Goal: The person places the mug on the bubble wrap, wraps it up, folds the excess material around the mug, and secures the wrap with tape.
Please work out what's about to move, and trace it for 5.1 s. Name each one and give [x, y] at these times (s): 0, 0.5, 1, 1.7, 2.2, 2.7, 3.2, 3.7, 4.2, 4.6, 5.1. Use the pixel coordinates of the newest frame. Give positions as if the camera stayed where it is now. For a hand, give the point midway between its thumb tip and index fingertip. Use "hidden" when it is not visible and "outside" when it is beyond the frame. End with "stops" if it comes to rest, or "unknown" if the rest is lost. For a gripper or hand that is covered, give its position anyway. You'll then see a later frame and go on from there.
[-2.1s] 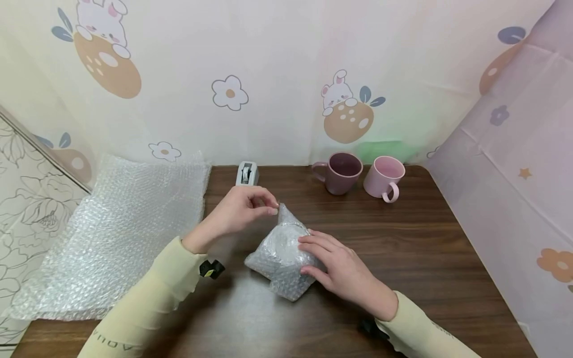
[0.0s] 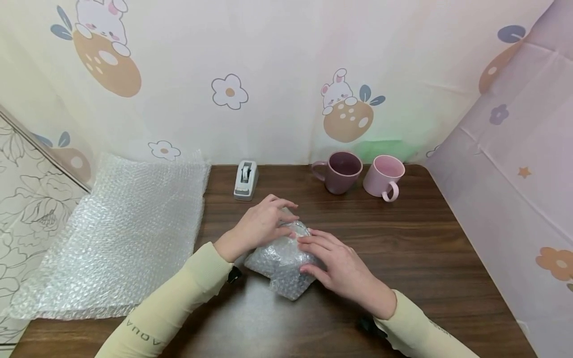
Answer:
bubble-wrapped white mug: [285, 256] [284, 255] [284, 255] [289, 252] [300, 253] [326, 248] [355, 243] [360, 243] [373, 241] [396, 241] [418, 242]
left hand: [305, 229] [304, 232] [303, 220] [283, 234] [297, 239] [323, 237] [348, 244] [343, 234] [266, 221] [199, 226] [198, 235]
right hand: [308, 262] [307, 262] [307, 260] [312, 262] [324, 260] [347, 255] [379, 247] [378, 246] [391, 243] [418, 241] [442, 240]

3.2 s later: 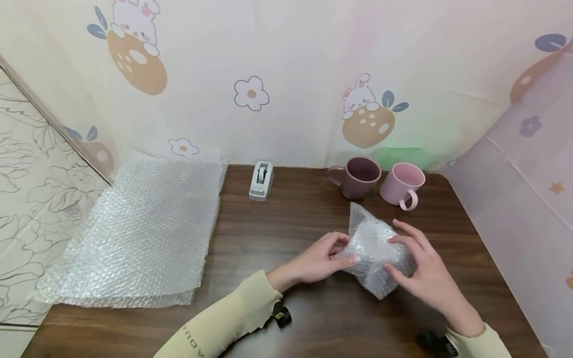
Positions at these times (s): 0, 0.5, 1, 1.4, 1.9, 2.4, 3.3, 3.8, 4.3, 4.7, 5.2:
bubble-wrapped white mug: [376, 252] [382, 251] [395, 251] [419, 252] [442, 254] [454, 257] [470, 258] stops
bubble wrap sheet: [141, 227] [141, 227] [141, 227] [141, 227] [141, 227] [141, 225] [215, 209] [306, 223] [317, 240] [318, 260] [317, 260]
left hand: [364, 252] [360, 241] [283, 223] [216, 225] [214, 233] [203, 231] [250, 245] [288, 296] [284, 297] [272, 262] [258, 262]
right hand: [397, 257] [396, 256] [410, 253] [439, 253] [464, 254] [476, 254] [461, 232] [439, 234] [421, 278] [418, 299] [392, 304]

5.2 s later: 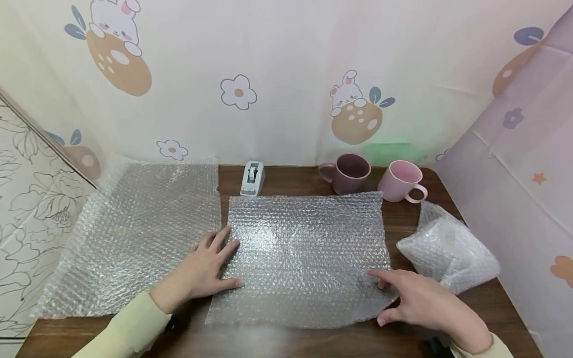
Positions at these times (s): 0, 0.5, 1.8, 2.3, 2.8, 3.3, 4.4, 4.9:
dark purple mug: [350, 174] [350, 174] [349, 173] [345, 171] [339, 170] [322, 208] [303, 237] [304, 237]
left hand: [249, 261] [248, 266] [258, 272] [259, 272] [258, 272] [257, 272] [238, 204] [241, 212]
right hand: [382, 298] [378, 256] [366, 163] [362, 160] [355, 164] [336, 204] [318, 235] [340, 256]

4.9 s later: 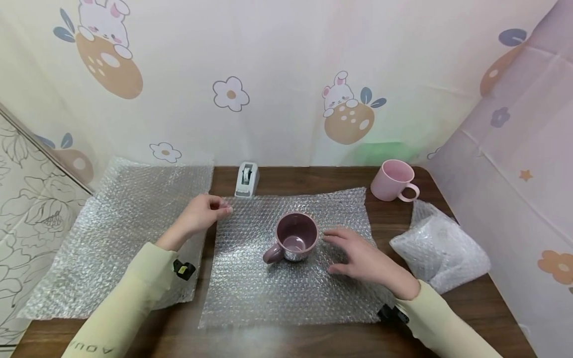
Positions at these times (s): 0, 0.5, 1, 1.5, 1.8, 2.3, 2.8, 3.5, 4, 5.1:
left hand: [235, 213] [260, 208] [298, 235] [293, 246] [294, 248] [292, 249] [292, 249] [295, 247] stops
right hand: [333, 255] [336, 279] [336, 279] [335, 278] [335, 270] [360, 222] [367, 210] [325, 230] [323, 239] [329, 241]

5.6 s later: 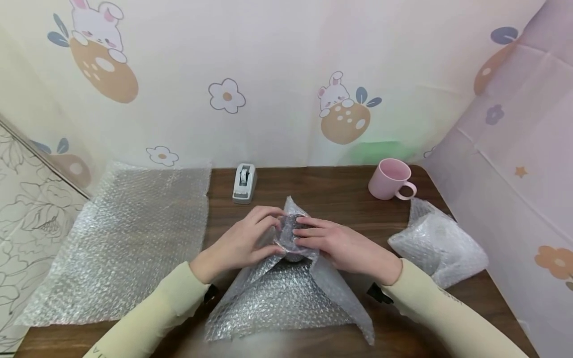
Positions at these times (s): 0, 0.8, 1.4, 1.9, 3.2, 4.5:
left hand: [290, 243] [254, 267] [267, 260] [259, 293] [287, 224] [297, 252]

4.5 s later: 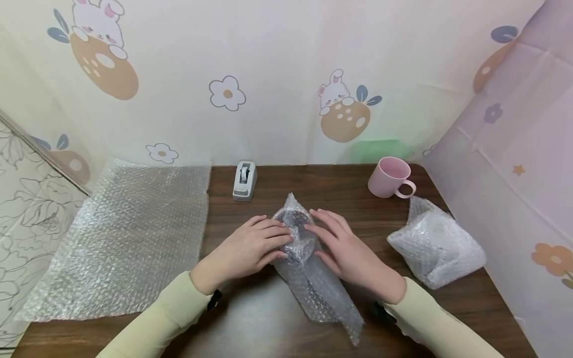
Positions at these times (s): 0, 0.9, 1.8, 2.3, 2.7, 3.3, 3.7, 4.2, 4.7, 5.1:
bubble wrap sheet: [301, 265] [301, 262] [296, 250] [294, 244] [293, 244] [294, 243] [294, 242] [293, 242] [289, 240] [286, 240]
left hand: [297, 249] [299, 251] [304, 254] [302, 260] [300, 248] [303, 252] [303, 251] [302, 250] [288, 228] [252, 191]
right hand: [320, 244] [344, 307] [323, 246] [313, 232] [314, 220] [316, 223] [313, 242] [310, 249] stops

